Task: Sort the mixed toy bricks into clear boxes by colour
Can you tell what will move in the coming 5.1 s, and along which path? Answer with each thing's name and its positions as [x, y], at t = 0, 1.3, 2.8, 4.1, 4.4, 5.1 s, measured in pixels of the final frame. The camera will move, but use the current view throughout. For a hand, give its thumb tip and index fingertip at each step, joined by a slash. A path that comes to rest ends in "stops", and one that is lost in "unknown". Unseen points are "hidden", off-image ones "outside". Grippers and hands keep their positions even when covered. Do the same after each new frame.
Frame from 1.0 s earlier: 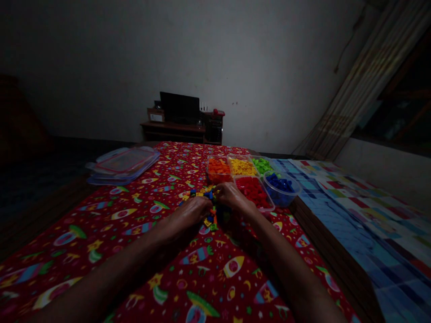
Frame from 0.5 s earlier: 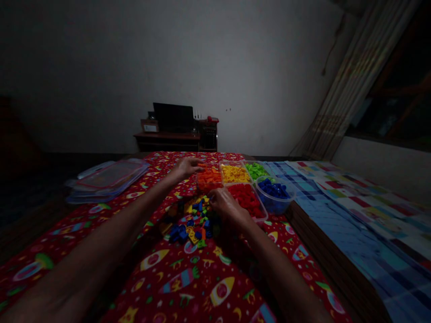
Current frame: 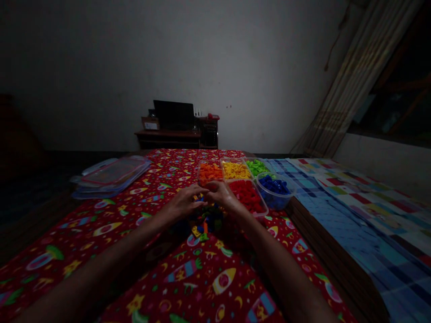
pile of mixed toy bricks: [202, 222] [202, 222] [202, 222] [198, 208] [185, 213] [175, 220]
left hand: [206, 202]/[209, 195] [202, 229]/[203, 228] [194, 226]/[201, 221] [198, 211]/[200, 205] [186, 196]/[187, 197] [183, 203]/[192, 198]
right hand: [206, 195]/[201, 190] [214, 208]/[209, 206] [226, 180]/[226, 184] [211, 210]/[203, 207] unknown

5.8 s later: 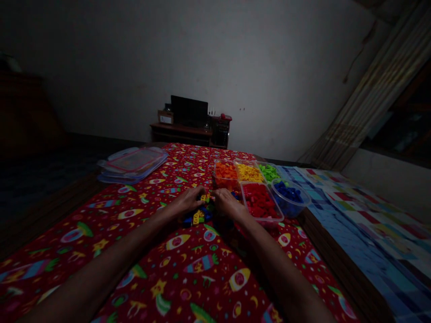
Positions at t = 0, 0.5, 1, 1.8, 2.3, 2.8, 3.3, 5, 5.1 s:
left hand: [203, 202]/[206, 197] [185, 199]/[186, 197] [193, 203]/[188, 206] [194, 199]/[193, 202] [197, 198]/[193, 201] [197, 195]/[193, 201] [199, 196]/[193, 200] [180, 211]/[178, 212] [185, 203]/[181, 207]
right hand: [218, 201]/[211, 198] [217, 191]/[216, 194] [209, 196]/[207, 196] [199, 195]/[193, 191] [198, 195]/[197, 193] [202, 188]/[202, 194] [215, 175]/[213, 167] [225, 190]/[221, 194] [219, 194]/[214, 197]

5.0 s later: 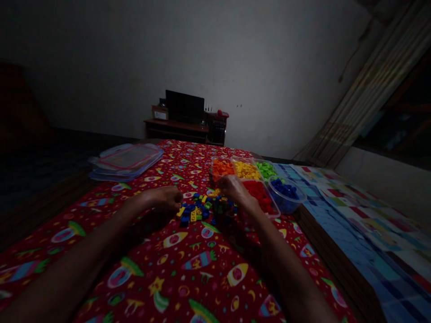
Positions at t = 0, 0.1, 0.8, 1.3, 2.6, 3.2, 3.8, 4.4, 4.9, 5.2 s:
handful of yellow bricks: hidden hidden hidden hidden hidden hidden hidden [195, 209] [192, 196] hidden
left hand: [177, 209]/[174, 210] [182, 201]/[178, 205] [180, 204]/[181, 207] [176, 211]/[176, 211] [206, 192]/[205, 189] [199, 184]/[198, 185] [191, 222]/[197, 214] [192, 210]/[196, 210] [193, 201]/[196, 197] unknown
right hand: [223, 187]/[219, 191] [216, 192]/[211, 194] [203, 201]/[205, 198] [213, 194]/[209, 196] [197, 203]/[195, 196] [231, 169]/[233, 173] [234, 171]/[232, 176] [222, 195]/[218, 191] [221, 195]/[219, 193] [216, 199]/[218, 200]

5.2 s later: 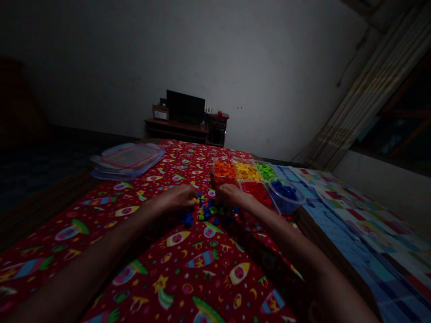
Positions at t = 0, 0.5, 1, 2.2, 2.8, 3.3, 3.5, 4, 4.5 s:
handful of yellow bricks: hidden hidden hidden [210, 196] [247, 166] hidden hidden hidden hidden
right hand: [217, 199]/[219, 200] [224, 187]/[220, 188] [219, 192]/[218, 192] [205, 189]/[208, 191] [240, 168]/[241, 166] [250, 162]/[249, 162] [245, 161]/[244, 164] [248, 170]/[246, 171] [255, 172]/[251, 172]

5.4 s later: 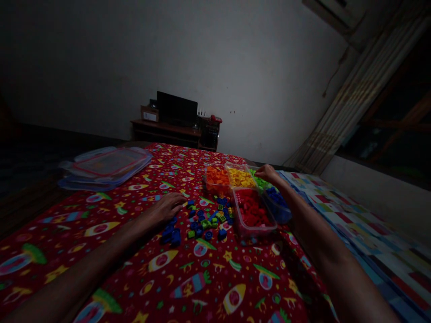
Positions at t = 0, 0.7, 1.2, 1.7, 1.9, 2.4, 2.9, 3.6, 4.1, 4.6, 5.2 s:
pile of mixed toy bricks: [203, 222] [203, 222] [203, 222] [203, 222] [194, 228] [194, 228] [197, 232] [196, 227] [187, 226] [190, 228] [197, 232]
left hand: [183, 205]/[187, 203] [186, 200]/[188, 199] [197, 207]/[200, 199] [195, 204]/[200, 199] [196, 205]/[200, 200] [198, 206]/[202, 200] [198, 210]/[201, 202] [191, 229]/[191, 208] [175, 226]/[191, 207] [182, 218]/[191, 207] [183, 218]/[190, 207]
right hand: [257, 175]/[258, 178] [236, 199]/[235, 206] [208, 201]/[216, 199] [211, 214]/[213, 205] [205, 219]/[208, 212] [206, 216]/[208, 213] [214, 224]/[214, 216] [214, 199]/[207, 196] [199, 228]/[194, 228] [202, 226]/[198, 227] [204, 216]/[201, 217]

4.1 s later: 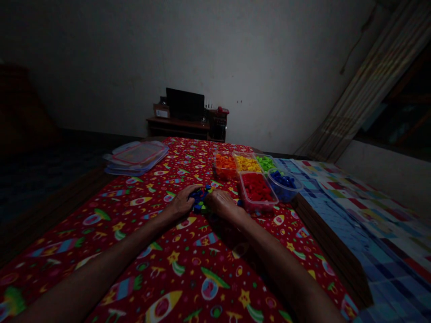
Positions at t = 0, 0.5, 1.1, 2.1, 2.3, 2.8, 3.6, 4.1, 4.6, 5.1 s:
right hand: [211, 203]/[207, 203] [213, 202]/[210, 203] [214, 193]/[212, 193] [233, 183]/[230, 187] [220, 194]/[217, 197] [215, 186]/[213, 187] [219, 189]/[216, 192] [226, 202]/[225, 207] [231, 187]/[233, 189] [245, 155]/[245, 156]

